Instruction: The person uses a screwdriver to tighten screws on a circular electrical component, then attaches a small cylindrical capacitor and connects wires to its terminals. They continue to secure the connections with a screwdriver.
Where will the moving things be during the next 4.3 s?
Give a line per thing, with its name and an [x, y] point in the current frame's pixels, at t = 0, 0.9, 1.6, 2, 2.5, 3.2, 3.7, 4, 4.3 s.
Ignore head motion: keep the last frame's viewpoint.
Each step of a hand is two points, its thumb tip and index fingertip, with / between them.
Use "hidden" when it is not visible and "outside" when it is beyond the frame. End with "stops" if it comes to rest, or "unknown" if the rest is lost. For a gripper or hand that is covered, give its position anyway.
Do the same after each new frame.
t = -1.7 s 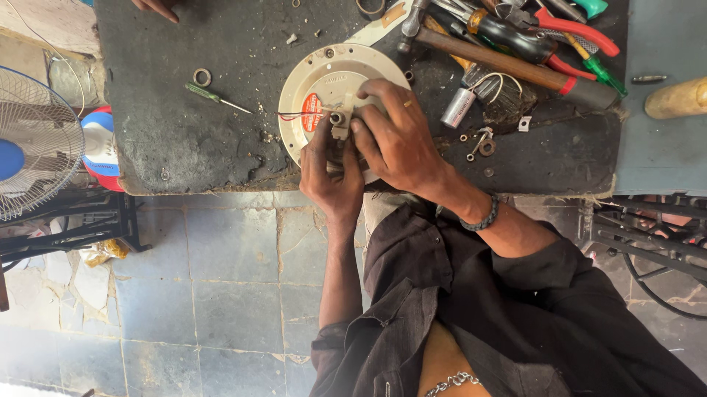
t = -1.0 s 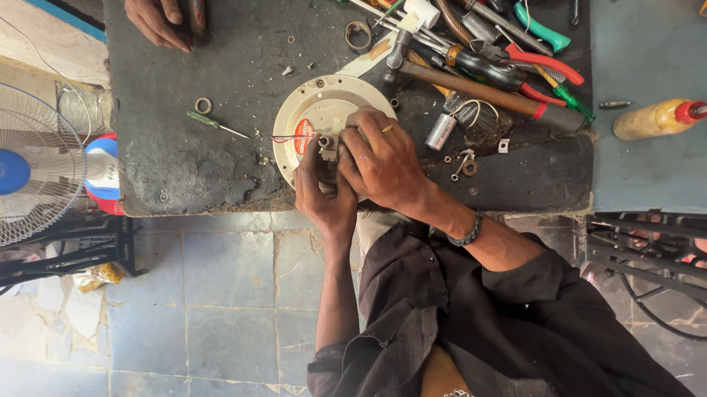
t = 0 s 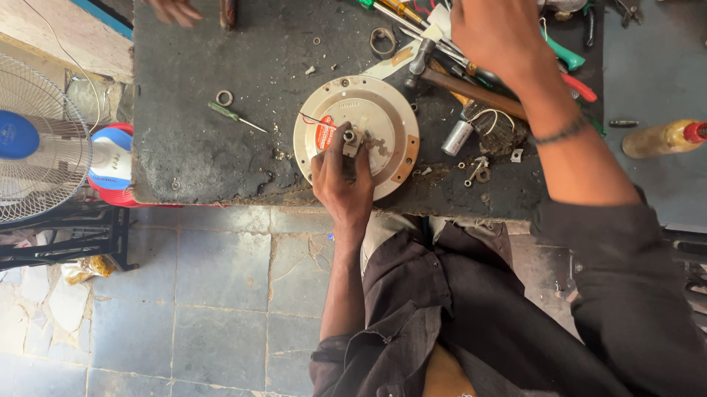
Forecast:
green-handled screwdriver: [411, 70] [402, 152] [398, 159] [399, 160] [396, 161] [388, 155] [387, 152] [391, 160] [381, 160]
right hand: [468, 5]/[469, 7] [409, 161]/[412, 145] [390, 158]/[398, 153] [390, 162]/[401, 157] [387, 165]/[400, 156] [388, 159]/[398, 159] [386, 155]/[394, 152] [382, 161]/[390, 156] [383, 171]/[385, 154]

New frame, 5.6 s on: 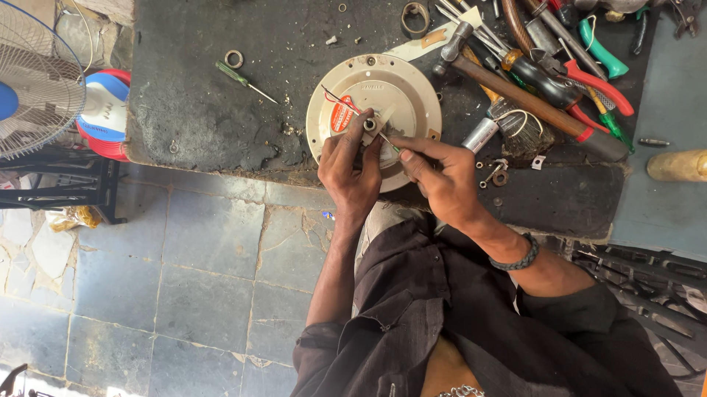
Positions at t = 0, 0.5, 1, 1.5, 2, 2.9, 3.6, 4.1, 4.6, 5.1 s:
green-handled screwdriver: [399, 151] [442, 100] [501, 31] stops
silver cylindrical capacitor: [481, 135] [481, 135] [481, 135] [481, 138] [447, 156] [377, 136] [370, 137] [361, 135] stops
red, white and black motor wires: [339, 101] [339, 101] [339, 101] [339, 101] [339, 101] [339, 101] [339, 101] [339, 101] [339, 101] [396, 145]
white plastic capacitor clamp: [374, 128] [374, 129] [358, 126] [370, 130] [370, 127] [358, 127] stops
left hand: [376, 139]/[365, 112] [379, 139]/[364, 112] [364, 137]/[344, 109] [347, 134]/[346, 116] [374, 149]/[357, 130] [362, 145]/[349, 126] [348, 136]/[345, 118] [386, 198]/[392, 177] [387, 178]/[386, 171] [401, 174]/[394, 170]
right hand: [404, 154]/[393, 139] [438, 141]/[429, 127] [518, 82]/[525, 49] [491, 144]/[479, 119] [443, 163]/[455, 133] [372, 136]/[388, 122] [408, 162]/[405, 156] [400, 202]/[401, 192] [447, 150]/[446, 142] [414, 167]/[417, 160]

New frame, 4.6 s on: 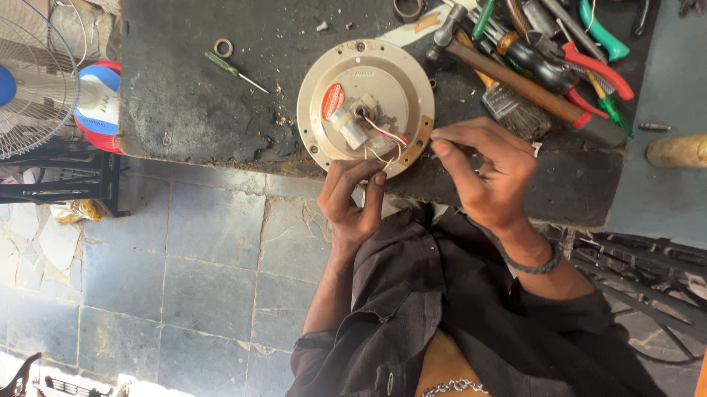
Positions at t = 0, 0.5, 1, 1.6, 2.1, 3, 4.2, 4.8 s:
red, white and black motor wires: [386, 132] [386, 136] [384, 140] [376, 139] [370, 131] [383, 136] [391, 141] [392, 141]
left hand: [379, 171]/[377, 163] [394, 166]/[386, 163] [380, 168]/[368, 166] [387, 157]/[390, 139] [389, 144]/[385, 133] [386, 148]/[382, 135] [385, 170]/[379, 154] [380, 158]/[375, 135]
right hand: [439, 141]/[438, 133] [406, 159]/[408, 152] [419, 152]/[420, 132] [409, 150]/[408, 155] [405, 142]/[412, 127] [403, 145]/[409, 138] [425, 156]/[423, 158] [428, 157]/[427, 157]

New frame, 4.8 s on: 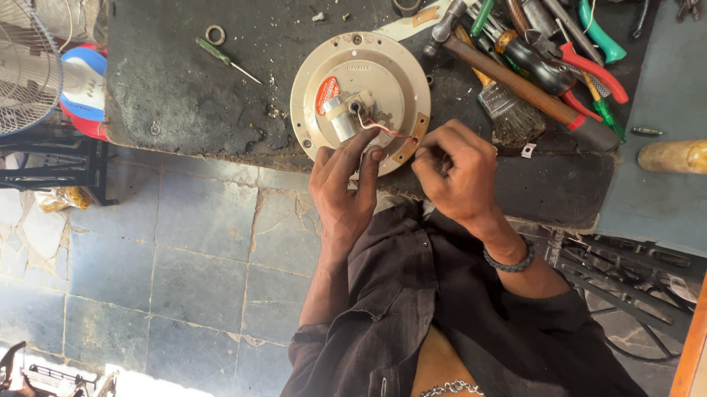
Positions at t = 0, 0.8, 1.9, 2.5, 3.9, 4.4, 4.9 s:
red, white and black motor wires: [389, 131] [376, 132] [378, 133] [368, 133] stops
left hand: [377, 149]/[373, 125] [373, 164]/[369, 148] [384, 166]/[385, 148] [378, 156]/[377, 142] stops
right hand: [426, 149]/[425, 149] [397, 157]/[396, 146] [400, 157]/[404, 155] [395, 153]/[402, 140] [392, 152]/[397, 150] [391, 153]/[394, 146] [393, 155]/[400, 144]

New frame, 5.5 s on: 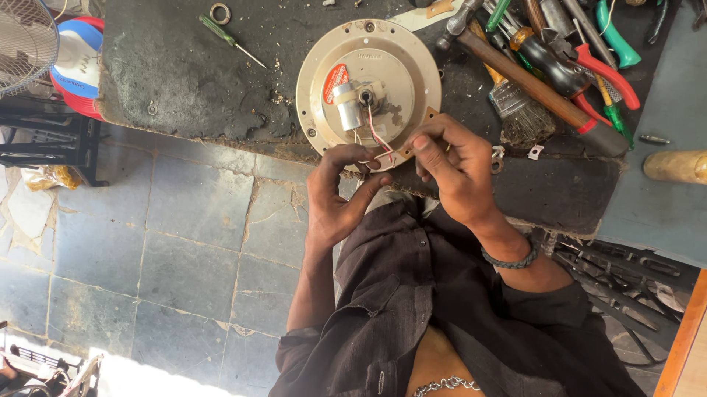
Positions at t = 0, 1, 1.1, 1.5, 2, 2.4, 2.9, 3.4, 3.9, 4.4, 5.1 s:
red, white and black motor wires: [378, 136] [384, 126] [385, 126] [388, 124] [372, 134] [375, 127] [371, 127] [374, 127] [379, 125] [389, 118] [376, 123]
left hand: [388, 178]/[368, 155] [370, 184]/[371, 175] [373, 180]/[374, 173] [367, 171]/[366, 166] [373, 173]/[373, 160] [362, 165]/[361, 159] [371, 173]/[371, 154] [368, 162]/[372, 146] [371, 154]/[374, 130] [356, 150]/[356, 141] [368, 141]/[364, 131]
right hand: [417, 141]/[411, 146] [412, 132]/[418, 126] [413, 134]/[417, 126] [419, 131]/[424, 124] [381, 168]/[382, 160] [408, 137]/[414, 134] [374, 160]/[377, 154] [395, 159]/[398, 153] [391, 161]/[397, 156] [417, 124]/[423, 117] [388, 145]/[395, 139]

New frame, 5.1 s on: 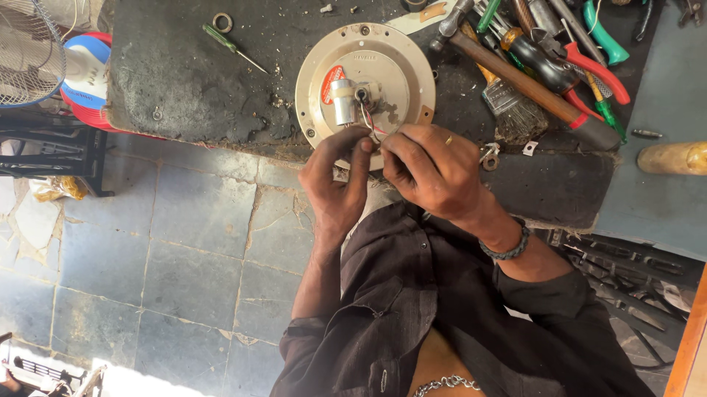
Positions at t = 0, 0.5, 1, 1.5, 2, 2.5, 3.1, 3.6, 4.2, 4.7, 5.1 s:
left hand: [365, 142]/[361, 131] [371, 152]/[370, 143] [378, 149]/[382, 132] [375, 145]/[376, 132] [374, 149]/[377, 135] [378, 148]/[381, 134] [375, 147]/[376, 133] [376, 150]/[377, 136] [378, 144]/[379, 131] stops
right hand: [384, 144]/[390, 137] [392, 147]/[390, 132] [389, 147]/[400, 137] [401, 144]/[403, 133] [390, 155]/[394, 149] [398, 145]/[389, 148] [387, 149]/[391, 148] [391, 146]/[400, 138] [394, 145]/[402, 137] stops

